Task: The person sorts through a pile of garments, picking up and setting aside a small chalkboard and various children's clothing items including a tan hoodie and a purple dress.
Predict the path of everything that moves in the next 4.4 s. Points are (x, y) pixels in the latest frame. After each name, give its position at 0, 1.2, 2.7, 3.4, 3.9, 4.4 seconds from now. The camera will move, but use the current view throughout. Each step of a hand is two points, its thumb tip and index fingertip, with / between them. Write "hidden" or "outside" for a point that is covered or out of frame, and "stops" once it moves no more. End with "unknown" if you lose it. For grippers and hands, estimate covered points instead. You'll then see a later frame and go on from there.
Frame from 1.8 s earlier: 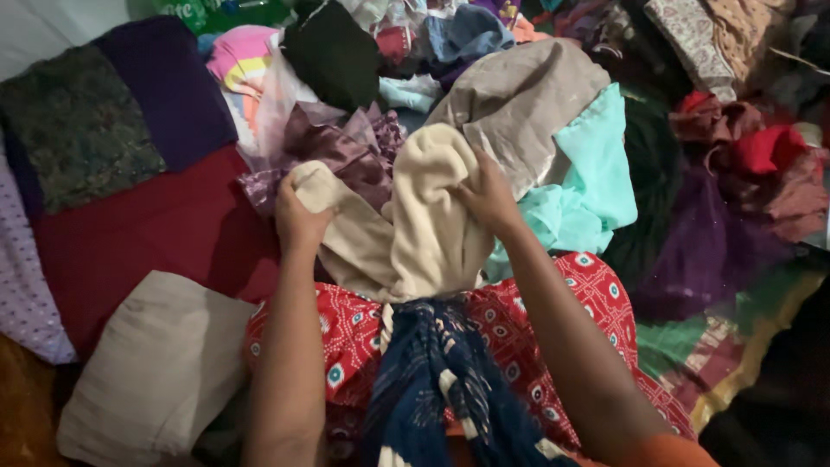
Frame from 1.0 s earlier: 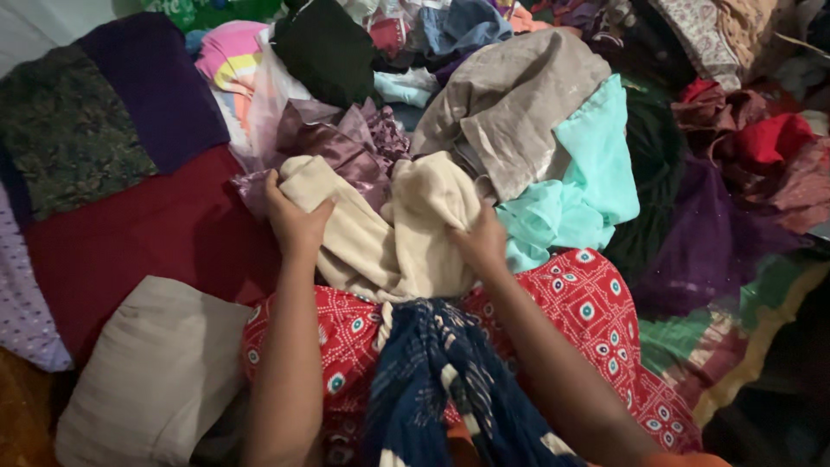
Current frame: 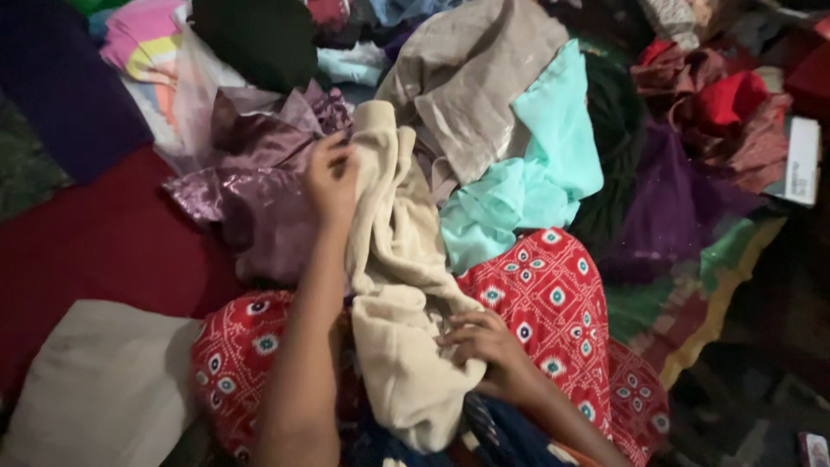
cream-tan hoodie: (402, 279) (400, 202) (391, 203) (391, 197) (322, 220) (141, 241)
left hand: (364, 167)/(356, 153) (377, 194)/(370, 184) (409, 303)/(397, 228) (384, 238)/(360, 187) (246, 190)/(250, 173) (148, 265)/(126, 245)
right hand: (453, 382)/(458, 363) (416, 189)/(435, 148) (414, 291)/(409, 232) (422, 165)/(408, 146) (344, 215)/(343, 170) (184, 230)/(156, 174)

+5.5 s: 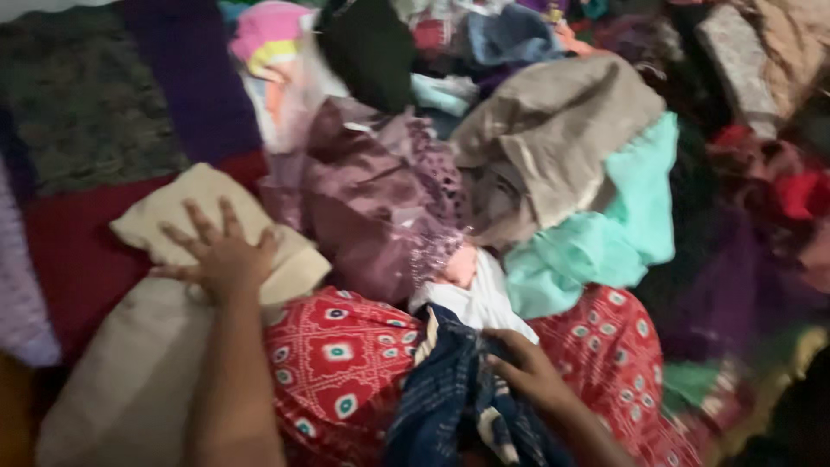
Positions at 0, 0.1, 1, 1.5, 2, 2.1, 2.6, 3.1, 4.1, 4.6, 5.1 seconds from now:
cream-tan hoodie: (218, 236) (233, 232) (245, 247) stops
mauve satin child's dress: (370, 195) (370, 195) (436, 197) (448, 208) (447, 215) (441, 208) (465, 254) (503, 264) (486, 268) (557, 278) (502, 265)
left hand: (276, 230)/(222, 196) (288, 222)/(228, 191) (361, 192)/(366, 186) (362, 221)/(381, 208) (283, 204)/(317, 167) (267, 215)/(303, 169) (259, 204)/(274, 180) (484, 274)/(464, 228) (449, 282)/(403, 269) (362, 157)/(364, 130) (409, 279)/(403, 262)
right hand: (486, 357)/(481, 331) (489, 355)/(484, 332) (484, 300)/(486, 276) (432, 261)/(437, 242) (542, 196)/(542, 165) (560, 175)/(564, 148) (564, 247)/(545, 250) (507, 284)/(501, 259) (558, 284)/(553, 243) (683, 150)/(688, 114) (557, 290)/(555, 241)

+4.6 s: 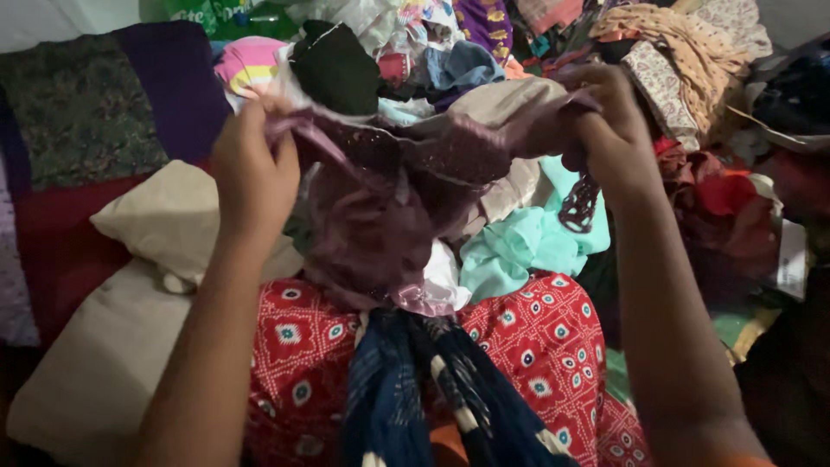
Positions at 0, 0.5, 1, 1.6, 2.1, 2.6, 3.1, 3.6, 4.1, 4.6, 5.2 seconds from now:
mauve satin child's dress: (396, 195) (404, 223) (390, 220) (412, 151) (373, 144) (427, 234) (418, 235) (410, 249) (433, 66) (441, 250) (433, 248)
left hand: (288, 140)/(288, 116) (353, 264)/(349, 249) (396, 253)/(369, 234) (282, 160)/(287, 84) (453, 26)/(442, 17) (528, 326)/(531, 328) (406, 373)/(404, 347) (353, 356)/(359, 325) (296, 66)/(309, 28) (346, 341)/(364, 327) (306, 354)/(281, 340)
right hand: (560, 123)/(560, 92) (495, 271)/(492, 225) (415, 250)/(413, 226) (574, 116)/(573, 79) (396, 206)/(386, 188) (369, 398)/(362, 371) (506, 341)/(504, 320) (522, 335)/(522, 327) (619, 91)/(616, 83) (537, 344)/(538, 343) (546, 337)/(549, 334)

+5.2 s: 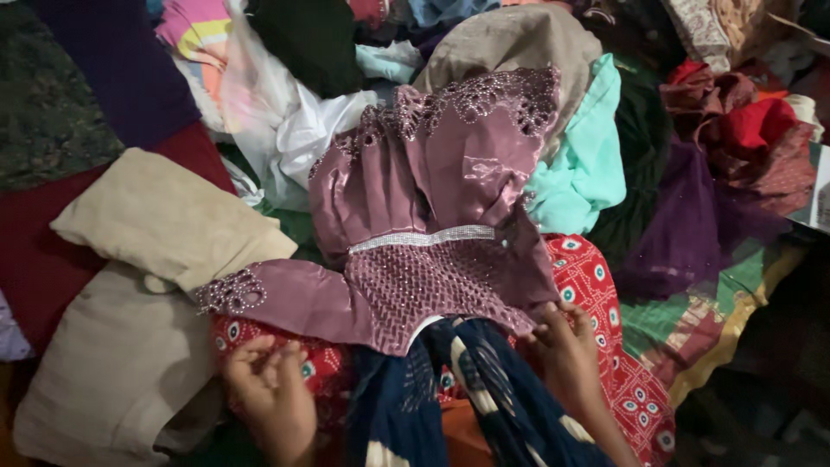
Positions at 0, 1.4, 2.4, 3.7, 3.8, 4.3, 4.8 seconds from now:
mauve satin child's dress: (428, 221) (389, 221) (369, 230) (371, 221) (375, 222) (391, 257) (357, 35)
left hand: (298, 347)/(271, 335) (313, 334)/(304, 319) (225, 320)/(209, 299) (347, 328)/(345, 311) (361, 329)/(352, 314) (308, 338)/(318, 307) (77, 65)/(78, 19)
right hand: (553, 308)/(556, 305) (353, 350)/(316, 326) (430, 328)/(409, 289) (417, 309)/(410, 291) (408, 324)/(408, 295) (475, 315)/(488, 305) unknown

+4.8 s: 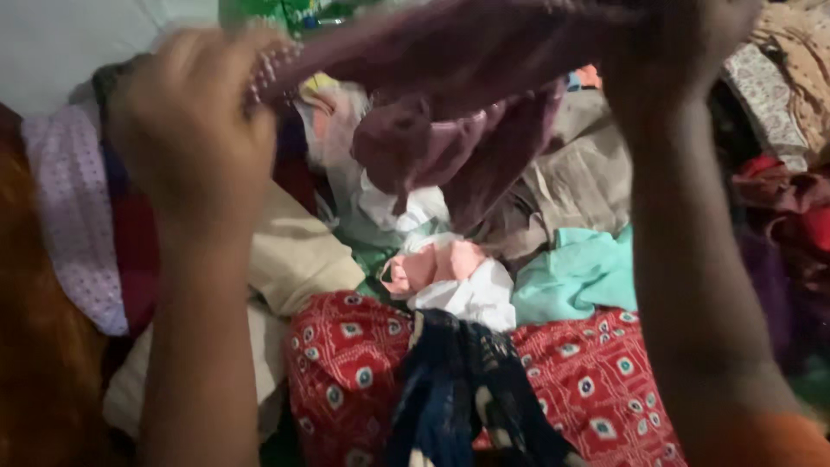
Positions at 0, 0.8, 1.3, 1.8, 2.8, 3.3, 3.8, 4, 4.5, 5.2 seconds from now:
mauve satin child's dress: (460, 91) (469, 292) (472, 275) (465, 269) (489, 294) (496, 304) (527, 292) (528, 291) (554, 351) (533, 329)
left hand: (254, 98)/(267, 68) (335, 418)/(359, 385) (504, 284)/(493, 230) (532, 344)/(514, 296) (420, 303)/(398, 290) (434, 290)/(424, 296) (540, 315)/(561, 295) (560, 333)/(571, 306) (569, 377)/(578, 380) (493, 310)/(488, 311)

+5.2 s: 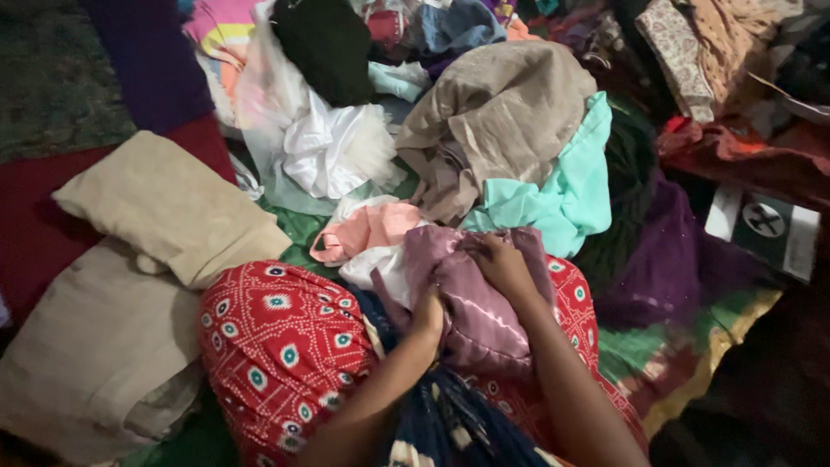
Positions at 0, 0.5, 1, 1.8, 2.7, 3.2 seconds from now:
mauve satin child's dress: (480, 296) (477, 292) (488, 278) (485, 280) (486, 291) (476, 283)
left hand: (440, 280)/(435, 281) (466, 313)/(444, 286) (452, 323)/(432, 283) (434, 241)/(438, 224) (452, 251)/(450, 245) (427, 263)/(418, 244)
right hand: (471, 254)/(474, 240) (481, 252)/(482, 229) (468, 361)/(472, 294) (472, 365)/(477, 304) (489, 371)/(487, 354) (483, 370)/(467, 318)

